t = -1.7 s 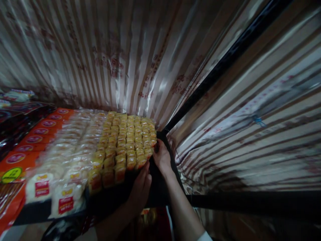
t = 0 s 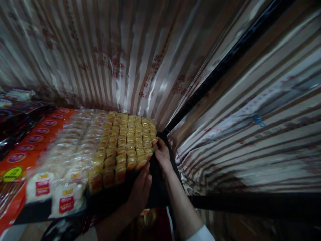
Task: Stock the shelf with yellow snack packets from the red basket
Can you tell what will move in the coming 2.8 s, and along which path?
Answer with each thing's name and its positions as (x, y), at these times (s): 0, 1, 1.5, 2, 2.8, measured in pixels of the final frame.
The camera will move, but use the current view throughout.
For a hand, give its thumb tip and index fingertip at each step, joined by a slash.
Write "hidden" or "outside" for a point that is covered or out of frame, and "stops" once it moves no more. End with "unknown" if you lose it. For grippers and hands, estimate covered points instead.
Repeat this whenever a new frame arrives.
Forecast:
yellow snack packet: (169, 164) (169, 164) (166, 169) (163, 162) (158, 152)

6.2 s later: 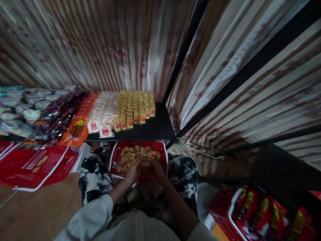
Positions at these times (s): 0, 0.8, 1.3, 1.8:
yellow snack packet: (145, 163) (151, 148) (152, 136) (154, 126)
left hand: (140, 168)/(145, 160) (150, 151)/(150, 149) (151, 142)/(151, 140) (149, 136)/(149, 132)

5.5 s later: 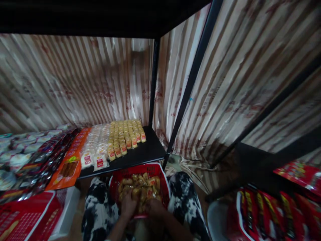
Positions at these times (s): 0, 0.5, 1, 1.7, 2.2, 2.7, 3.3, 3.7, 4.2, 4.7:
yellow snack packet: (136, 193) (139, 191) (148, 175) (151, 148) (152, 138) (152, 126) (146, 123) stops
left hand: (136, 194)/(134, 190) (138, 189)/(136, 186) (144, 172)/(146, 172) (148, 146)/(145, 143) (149, 137)/(146, 140) (146, 135)/(148, 132) (142, 126)/(144, 126) stops
right hand: (146, 209)/(144, 210) (143, 196)/(141, 194) (149, 179)/(147, 178) (155, 148)/(154, 149) (155, 139)/(156, 139) (152, 127)/(156, 124) (146, 124)/(147, 122) (145, 125)/(145, 122) stops

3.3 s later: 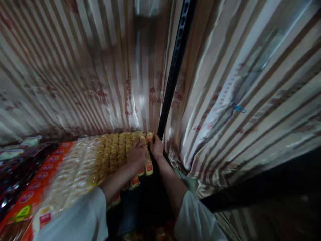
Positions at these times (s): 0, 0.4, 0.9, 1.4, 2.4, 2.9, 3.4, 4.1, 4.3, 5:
yellow snack packet: hidden hidden hidden hidden hidden hidden outside (152, 219) (157, 181) (153, 142)

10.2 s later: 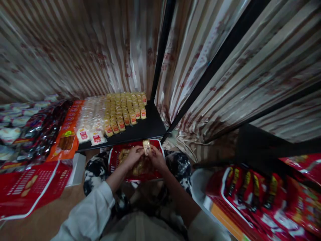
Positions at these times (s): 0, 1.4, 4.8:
yellow snack packet: (146, 147) (150, 121) (147, 99)
right hand: (148, 151)/(147, 146) (152, 124)/(152, 119) unknown

